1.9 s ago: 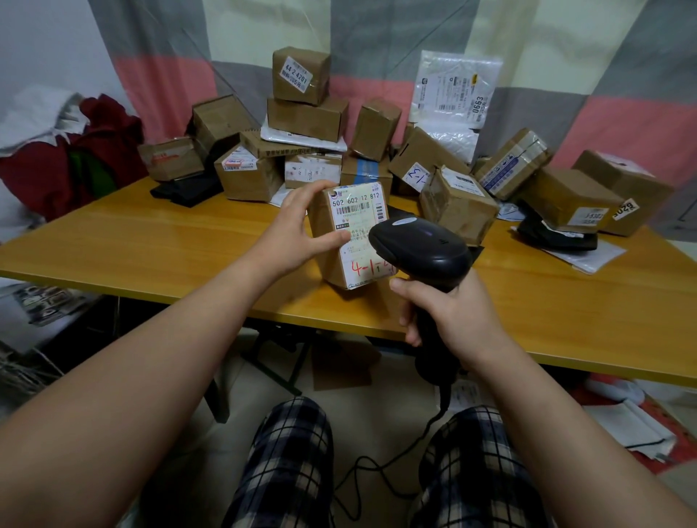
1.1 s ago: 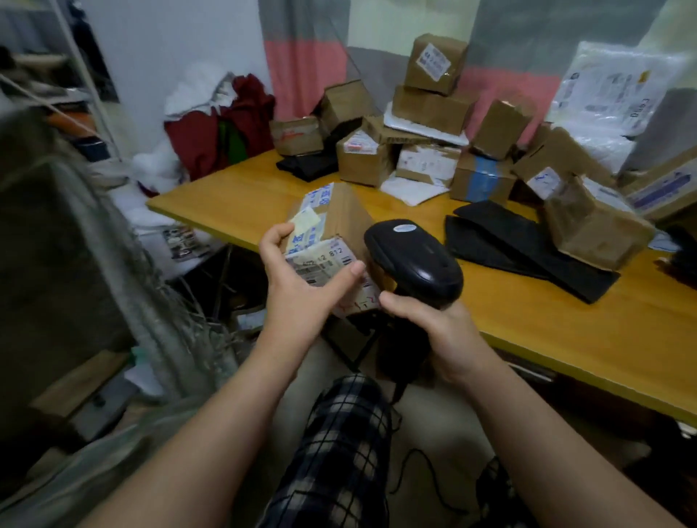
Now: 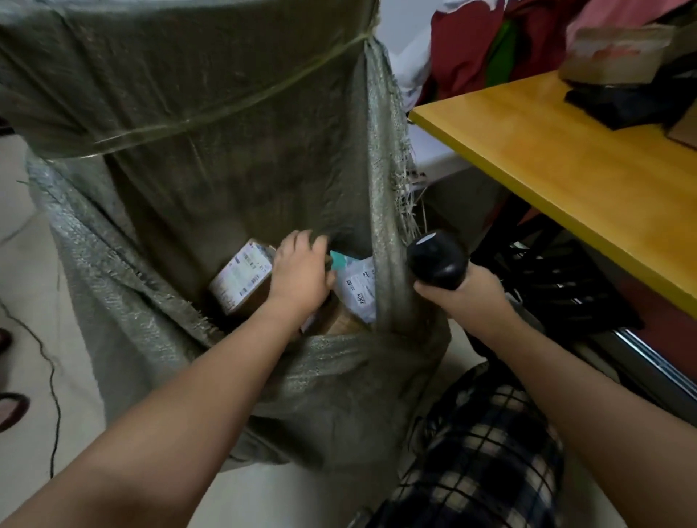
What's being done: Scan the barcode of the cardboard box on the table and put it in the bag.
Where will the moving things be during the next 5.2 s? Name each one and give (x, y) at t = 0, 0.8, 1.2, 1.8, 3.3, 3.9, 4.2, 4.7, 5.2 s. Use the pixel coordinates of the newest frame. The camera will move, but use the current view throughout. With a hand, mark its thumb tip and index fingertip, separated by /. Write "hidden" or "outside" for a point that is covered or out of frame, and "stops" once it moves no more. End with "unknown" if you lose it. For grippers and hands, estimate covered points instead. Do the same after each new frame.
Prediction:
black barcode scanner: (439, 263) outside hidden hidden outside outside outside hidden outside
left hand: (334, 266)/(322, 233) outside outside outside outside outside outside outside outside/(613, 166)
right hand: (412, 286)/(427, 276) outside unknown

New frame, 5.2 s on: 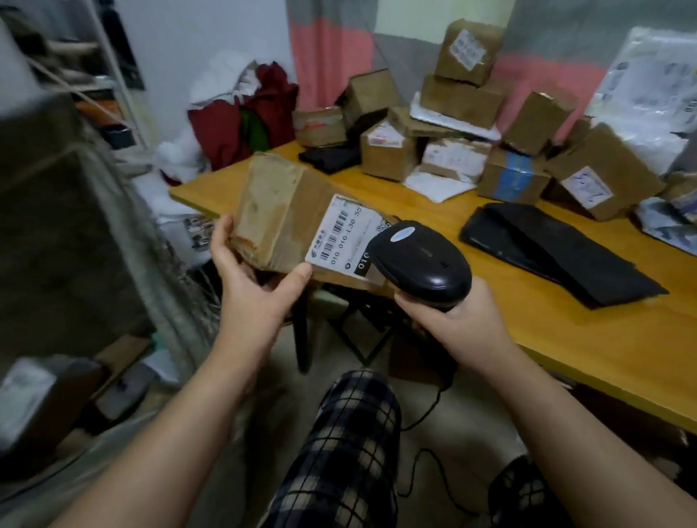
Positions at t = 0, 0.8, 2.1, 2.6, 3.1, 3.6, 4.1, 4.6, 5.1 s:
black barcode scanner: (423, 278) (220, 322) (355, 253) (658, 304) outside outside (670, 226) (660, 248) (623, 249)
cardboard box with 010 label: (310, 229) (106, 323) (122, 348) stops
black mailer with 122 label: (577, 256) (577, 256) (577, 256) (577, 256) (631, 244) (652, 173) (574, 256) (536, 234) (530, 212)
left hand: (312, 262)/(233, 215) (120, 336)/(56, 345) (277, 258)/(267, 231) (511, 282)/(508, 249) (616, 229)/(622, 227) (656, 70)/(685, 64) (577, 247)/(565, 173) (524, 177)/(528, 165) (511, 157)/(512, 145)
right hand: (392, 299)/(402, 276) (200, 351)/(213, 326) (328, 273)/(343, 269) (605, 297)/(614, 319) outside (690, 212)/outside (601, 232)/(625, 219) (606, 243)/(616, 254) (574, 249)/(580, 262)

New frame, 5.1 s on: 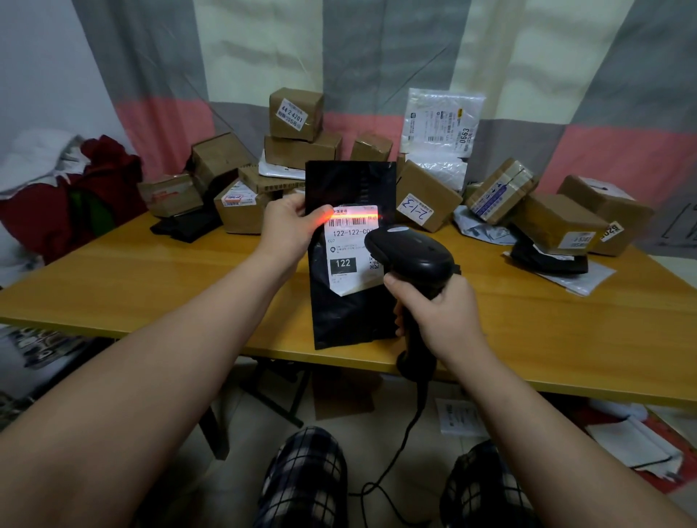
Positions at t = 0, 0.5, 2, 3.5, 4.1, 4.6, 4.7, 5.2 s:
black barcode scanner: (415, 271) (404, 275) (11, 495) (99, 415) (203, 363) (449, 290) (469, 290) (473, 272)
black mailer with 122 label: (351, 254) (343, 259) outside outside outside hidden hidden hidden
black mailer with 060 label: (370, 272) (370, 272) (370, 272) (370, 272) (370, 272) (370, 272) (370, 272) (389, 277)
left hand: (330, 209)/(329, 198) (320, 213)/(316, 198) outside outside (156, 436)/(140, 426) (356, 311)/(349, 291) (378, 300)/(373, 272) (373, 279)/(379, 286)
right hand: (384, 279)/(392, 288) (376, 285)/(383, 295) outside (86, 458)/(85, 412) (188, 399)/(196, 383) (422, 297)/(430, 300) (441, 297)/(447, 300) (445, 280)/(451, 290)

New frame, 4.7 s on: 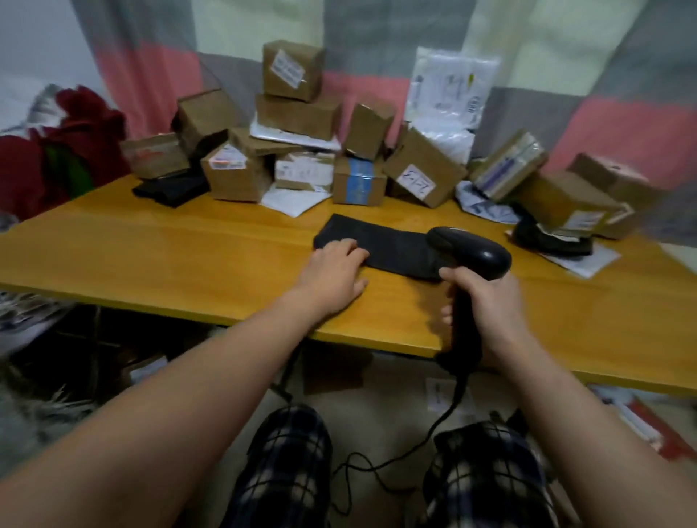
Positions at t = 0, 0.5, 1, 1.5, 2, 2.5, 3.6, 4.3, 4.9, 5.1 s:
black barcode scanner: (469, 265) (474, 247) (463, 245) (434, 241) (431, 243) (436, 245) (57, 396) outside (197, 318) (363, 268)
black mailer with 060 label: (381, 247) (384, 251) (353, 251) (338, 284) (357, 226) (362, 219) outside outside outside hidden
left hand: (370, 274)/(367, 245) (366, 252)/(373, 260) (336, 193)/(338, 197) (336, 265)/(324, 262) (335, 222)/(337, 213) (337, 221)/(336, 213) outside outside (103, 334)/(103, 317) (279, 265)/(278, 251)
right hand: (438, 271)/(445, 275) (443, 254)/(449, 265) (430, 251)/(440, 249) (409, 250)/(420, 252) (405, 252)/(419, 256) (403, 247)/(409, 271) (28, 448)/(39, 407) outside (172, 341)/(189, 335) (333, 279)/(350, 285)

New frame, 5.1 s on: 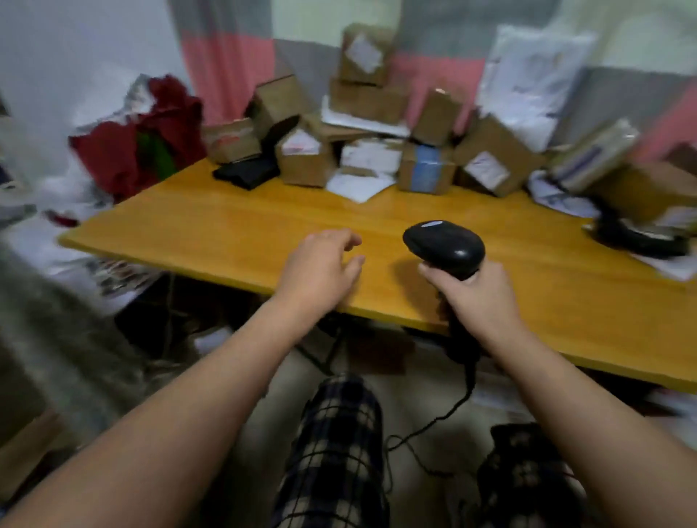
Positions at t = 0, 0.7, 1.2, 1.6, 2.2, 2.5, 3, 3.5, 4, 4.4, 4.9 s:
black barcode scanner: (449, 257) outside outside outside outside (598, 188) (574, 168) (531, 210) (490, 229) (484, 236) (477, 251)
small cardboard box with yellow tape: (648, 201) (648, 201) (654, 200) (645, 197) (603, 230) (502, 226) (449, 214) (429, 200) (397, 217) (381, 216) (381, 211)
large cardboard box with 5028 sticker: outside outside outside outside (681, 231) (566, 225) (534, 213) (549, 212) stops
small black plastic mailer: (637, 237) (637, 237) (637, 237) (641, 229) (615, 271) (527, 267) (463, 258) stops
flat white plastic mailer: (673, 266) (673, 266) (673, 266) (682, 251) (678, 298) (588, 290) (566, 271) stops
left hand: (362, 250)/(359, 236) (673, 205)/(655, 172) (686, 200)/(664, 172) (672, 196)/(654, 170) (634, 241)/(612, 205) (519, 234)/(505, 199) (431, 212)/(433, 179) (435, 237)/(424, 194) (385, 220)/(366, 207) (399, 181)/(365, 135) (394, 213)/(358, 144)
right hand: (418, 266)/(434, 272) outside outside outside (693, 227)/outside (572, 216)/(589, 200) (555, 199)/(569, 192) (506, 221)/(505, 218) (463, 234)/(463, 225) (450, 250)/(465, 226) (447, 257)/(454, 269)

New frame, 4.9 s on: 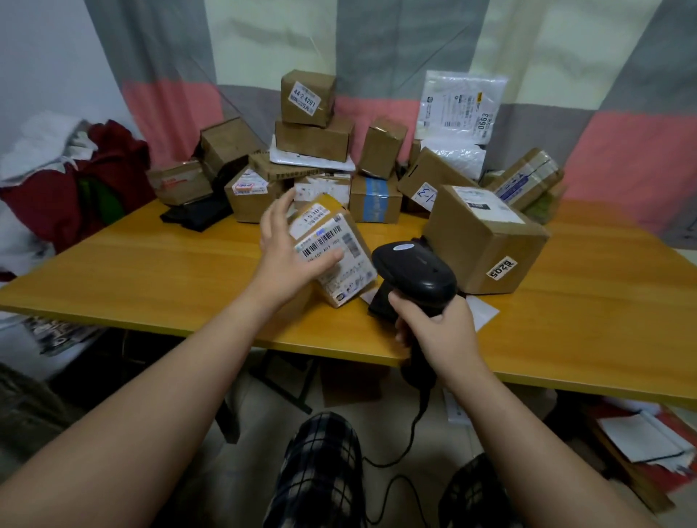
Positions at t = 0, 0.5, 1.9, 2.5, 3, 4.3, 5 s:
black barcode scanner: (416, 286) (415, 294) (259, 331) (61, 481) (139, 476) (488, 319) (400, 314)
small cardboard box with yellow tape: (330, 248) (342, 257) (185, 337) outside outside hidden hidden
small black plastic mailer: (384, 304) (384, 304) (384, 304) hidden hidden (429, 290) (371, 296)
left hand: (340, 252)/(298, 189) (343, 243)/(332, 207) (209, 371)/(122, 344) outside outside (421, 290)/(384, 295) (348, 296)/(336, 274)
right hand: (389, 294)/(396, 305) (387, 301)/(392, 307) (241, 365)/(262, 362) outside/(56, 490) (137, 525)/(133, 515) (457, 328)/(462, 317) (386, 343)/(391, 317)

